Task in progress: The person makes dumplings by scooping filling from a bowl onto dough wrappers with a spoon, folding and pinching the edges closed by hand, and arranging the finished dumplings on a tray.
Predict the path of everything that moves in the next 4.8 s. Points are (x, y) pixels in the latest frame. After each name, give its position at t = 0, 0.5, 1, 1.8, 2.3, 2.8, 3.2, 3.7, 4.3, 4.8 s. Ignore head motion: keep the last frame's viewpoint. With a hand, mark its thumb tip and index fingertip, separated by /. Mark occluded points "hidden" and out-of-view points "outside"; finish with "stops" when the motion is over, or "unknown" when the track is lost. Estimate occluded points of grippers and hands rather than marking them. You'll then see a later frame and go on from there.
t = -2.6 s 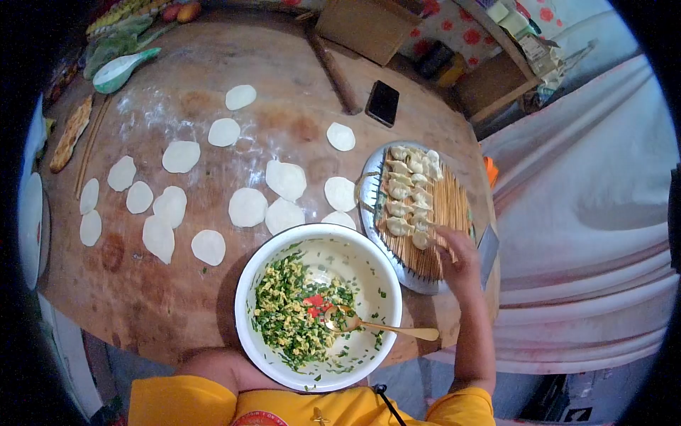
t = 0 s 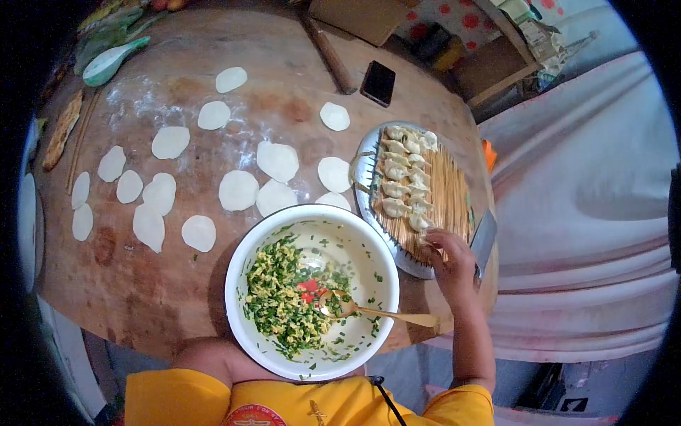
gold metal spoon: (375, 313) (375, 313) (375, 313) (375, 313) (375, 313) (375, 313) (373, 315) (335, 295) (332, 284) (378, 320)
round dough wrapper: (278, 161) (278, 161) (278, 161) (278, 161) (288, 162) (208, 210) (214, 380) (210, 379) (215, 382) (255, 365)
right hand: (432, 251)/(432, 239) (424, 250)/(422, 239) (434, 309)/(427, 307) (425, 317)/(419, 314) (424, 317)/(418, 314) (427, 333)/(442, 310) (389, 339)/(394, 325) (358, 302)/(354, 300) (342, 284)/(336, 286) (405, 314)/(391, 315)

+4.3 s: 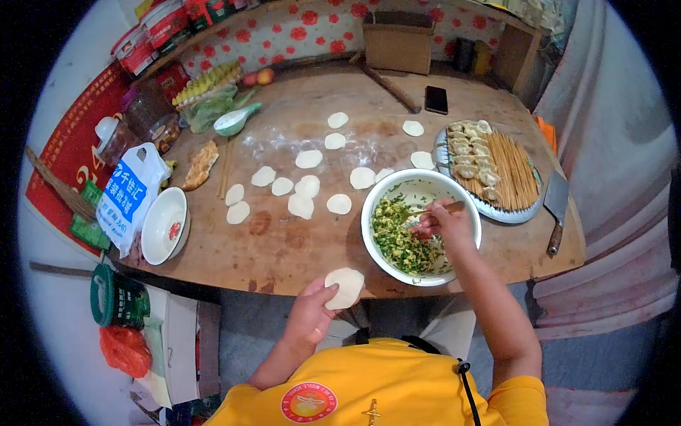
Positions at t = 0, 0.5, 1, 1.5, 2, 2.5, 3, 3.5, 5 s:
gold metal spoon: (428, 212) (455, 213) (439, 225) (445, 220) (468, 224) (489, 231) stops
round dough wrapper: (344, 288) (377, 237) (421, 214) (410, 220) (404, 213) (414, 233) (417, 254) (396, 242) (389, 225)
left hand: (334, 285)/(345, 274) (372, 240)/(384, 223) (429, 218)/(433, 196) (410, 215)/(409, 198) (397, 206)/(401, 198) (401, 224)/(410, 215) (408, 237)/(419, 229) (390, 222)/(405, 215) (361, 211)/(385, 200)
right hand: (432, 205)/(429, 209) (471, 206)/(464, 211) (447, 245)/(446, 240) (461, 223)/(456, 225) (494, 217)/(487, 220) (490, 249)/(496, 232) (438, 264)/(435, 246) (407, 245)/(403, 225) (449, 226)/(446, 202)

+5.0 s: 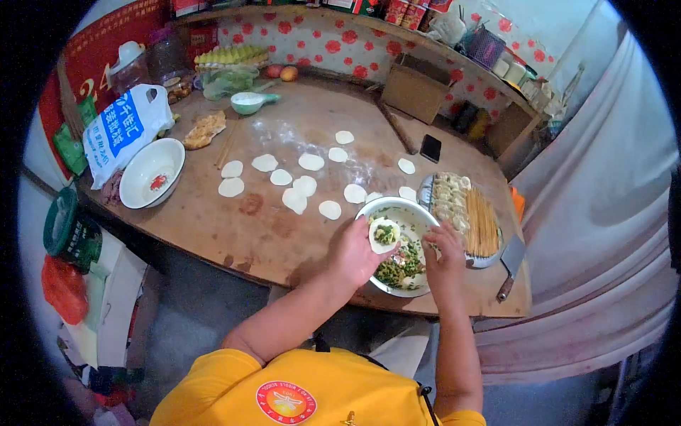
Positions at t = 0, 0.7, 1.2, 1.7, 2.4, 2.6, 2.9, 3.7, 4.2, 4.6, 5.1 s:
round dough wrapper: (384, 234) (399, 242) (410, 256) (411, 253) (408, 253) (410, 251) (418, 237) (430, 255) (432, 269) (430, 274) (430, 279)
left hand: (363, 217)/(384, 214) (383, 229)/(405, 233) (409, 267)/(413, 244) (411, 263)/(414, 239) (415, 259)/(412, 226) (414, 256)/(411, 226) (408, 237)/(409, 222) (424, 260)/(428, 244) (425, 274)/(430, 258) (428, 282)/(430, 263) (433, 287)/(428, 247)
right hand: (430, 248)/(434, 228) (406, 258)/(405, 243) (419, 263)/(434, 241) (417, 266)/(421, 247) (425, 260)/(430, 251) (425, 258)/(431, 252) (437, 253)/(456, 226) (447, 260)/(451, 251) (446, 274)/(451, 267) (446, 281)/(453, 275) (446, 284)/(450, 280)

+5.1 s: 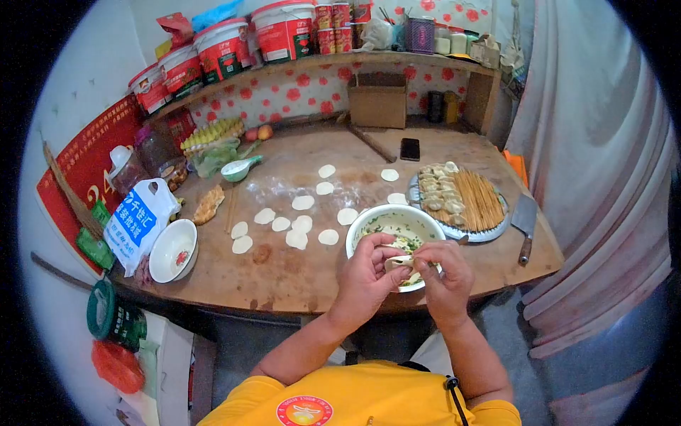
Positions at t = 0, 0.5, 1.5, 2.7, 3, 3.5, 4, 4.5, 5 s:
round dough wrapper: (400, 263) (409, 262) (405, 279) (402, 270) (405, 247) (408, 255) (450, 293) (505, 284) (478, 180)
left hand: (406, 270)/(391, 237) (391, 259)/(392, 252) (394, 289)/(395, 278) (399, 266)/(393, 270) (400, 265)/(397, 240) (402, 267)/(406, 260) (447, 305)/(450, 290) (432, 352)/(440, 351) (446, 352)/(447, 350)
right hand: (417, 263)/(417, 258) (422, 269)/(423, 260) (414, 288)/(412, 280) (418, 269)/(416, 266) (423, 247)/(417, 244) (419, 261)/(423, 259) (454, 298)/(458, 285) (511, 284)/(511, 284) (474, 176)/(475, 174)

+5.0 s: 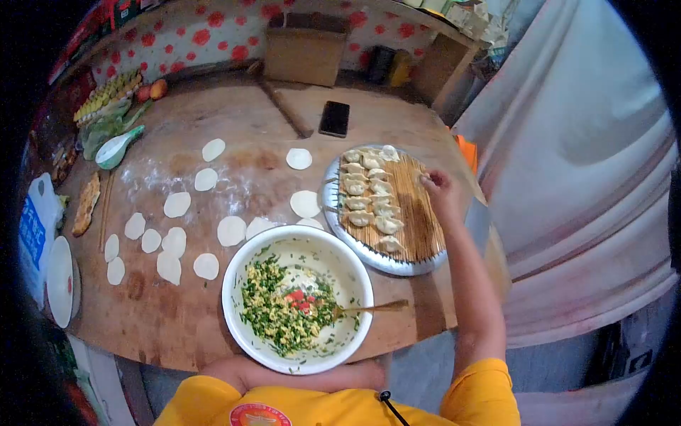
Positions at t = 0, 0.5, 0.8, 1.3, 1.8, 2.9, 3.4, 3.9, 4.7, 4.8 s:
round dough wrapper: (426, 180) (396, 165) (395, 164) (395, 164) (395, 164) (392, 158) (393, 154) hidden hidden hidden
left hand: (368, 387)/(368, 383) (367, 389)/(368, 385) (368, 388)/(370, 385) (370, 385)/(372, 381) (371, 385)/(374, 382) (371, 387)/(374, 384) (374, 386)/(377, 383) (358, 400)/(362, 394) (111, 274)/(105, 272) (114, 271)/(107, 266)
right hand: (422, 178)/(425, 174) (392, 163)/(394, 159) (398, 144)/(399, 140) (389, 159)/(386, 150) (395, 153)/(390, 145) (397, 159)/(397, 154) (404, 159)/(403, 147) (407, 315)/(396, 315) (407, 305)/(402, 298) (405, 308)/(398, 305)

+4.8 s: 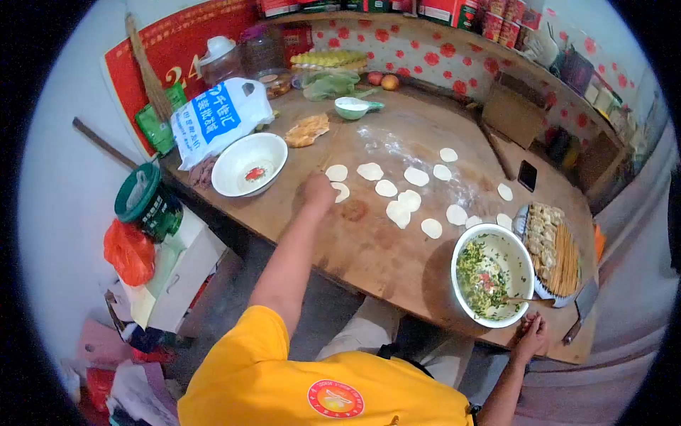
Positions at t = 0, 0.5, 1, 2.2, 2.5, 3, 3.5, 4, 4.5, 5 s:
gold metal spoon: (524, 300) (524, 300) (518, 299) (506, 276) (507, 272) (518, 277) (527, 275) (530, 268) (552, 273) (606, 290)
round dough wrapper: (338, 192) (346, 220) (426, 286) (444, 270) (452, 266) (494, 261) (489, 258) (489, 261) (486, 259) (496, 251)
left hand: (336, 189)/(326, 182) (344, 221)/(347, 214) (432, 288)/(436, 280) (446, 269)/(454, 261) (454, 266)/(462, 256) (500, 269)/(507, 248) (492, 265)/(501, 245) (488, 268)/(493, 249) (483, 268)/(489, 252) (497, 255)/(504, 239)
right hand: (540, 316)/(535, 314) (538, 310)/(544, 301) (525, 298)/(527, 294) (515, 268)/(510, 272) (522, 266)/(518, 270) (524, 288)/(528, 285) (540, 278)/(535, 280) (551, 272)/(544, 274) (575, 266)/(569, 270) (608, 275)/(601, 295)

